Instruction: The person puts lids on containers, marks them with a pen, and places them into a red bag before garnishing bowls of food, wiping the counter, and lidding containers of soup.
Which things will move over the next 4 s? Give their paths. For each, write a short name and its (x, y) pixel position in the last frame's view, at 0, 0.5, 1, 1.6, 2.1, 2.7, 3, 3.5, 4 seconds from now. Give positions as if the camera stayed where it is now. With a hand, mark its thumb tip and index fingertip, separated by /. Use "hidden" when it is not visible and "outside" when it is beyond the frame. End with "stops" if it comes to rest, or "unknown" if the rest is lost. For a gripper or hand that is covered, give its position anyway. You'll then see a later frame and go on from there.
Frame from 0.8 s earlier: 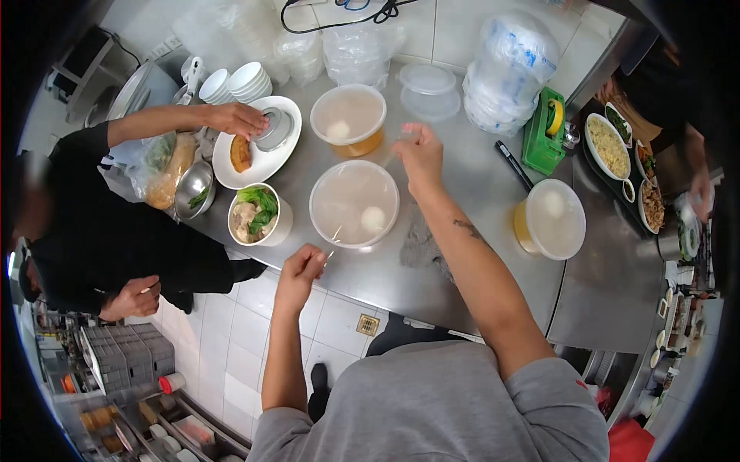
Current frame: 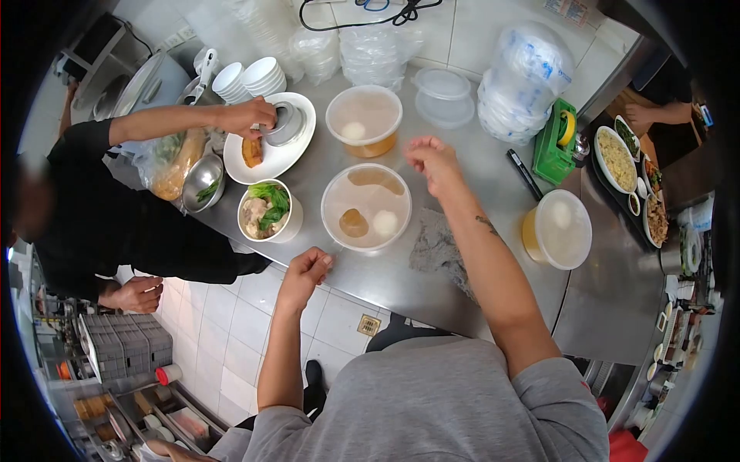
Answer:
lidded tub of amber soup with egg: (365, 208) (365, 208) (368, 214) (368, 214) (368, 214) (368, 214) (368, 214) (366, 214) (379, 223)
strip of clear tape: (365, 203) (366, 206) (366, 213) (366, 214) (366, 214) (366, 214) (366, 214) (369, 219) (373, 223)
strip of clear tape: hidden hidden hidden (562, 162) (547, 231) (530, 216) (392, 207) (367, 212) (382, 222)
left hand: (330, 255)/(330, 266) (332, 240)/(332, 239) (324, 216)/(327, 208) (558, 148)/(548, 150) (548, 295)/(548, 293) (532, 293)/(533, 289) (357, 285)/(356, 292) (348, 251)/(342, 249) (347, 243)/(352, 235)
right hand: (404, 154)/(410, 147) (395, 176)/(395, 163) (403, 214)/(403, 197) (579, 157)/(568, 156) (567, 155)/(557, 158) (536, 139)/(532, 136) (418, 130)/(422, 111) (387, 183)/(383, 172) (413, 201)/(403, 194)

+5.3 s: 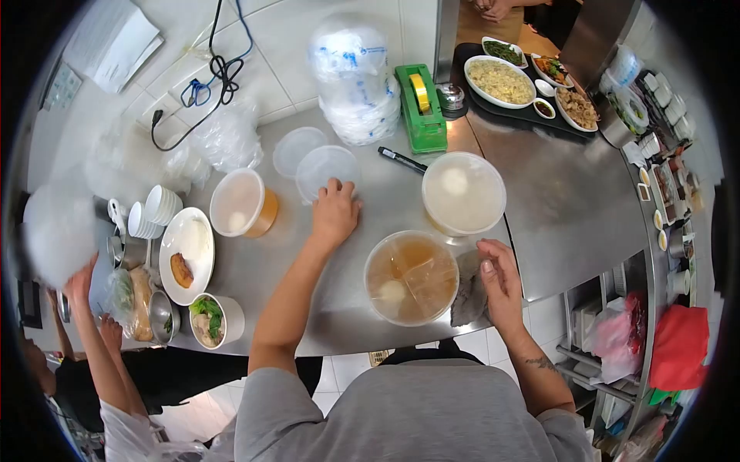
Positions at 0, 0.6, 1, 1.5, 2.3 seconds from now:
lidded tub of amber soup with egg: (412, 277) (418, 278) (418, 281) (433, 288) (433, 288)
lidded tub of orange soup with egg: (243, 203) (243, 203) (254, 212) (326, 286) (344, 295)
clear round plastic lid: (327, 173) (387, 210) stops
clear round plastic lid: (298, 151) (339, 171) stops
left hand: (352, 198)/(347, 182) (346, 167)/(338, 159) (246, 183)/(229, 179) (316, 234)/(291, 224) (464, 240)/(462, 245)
right hand: (484, 266)/(482, 247) (413, 253)/(414, 232) (424, 278)/(421, 259) (495, 250)/(494, 227) (475, 133)/(466, 134)

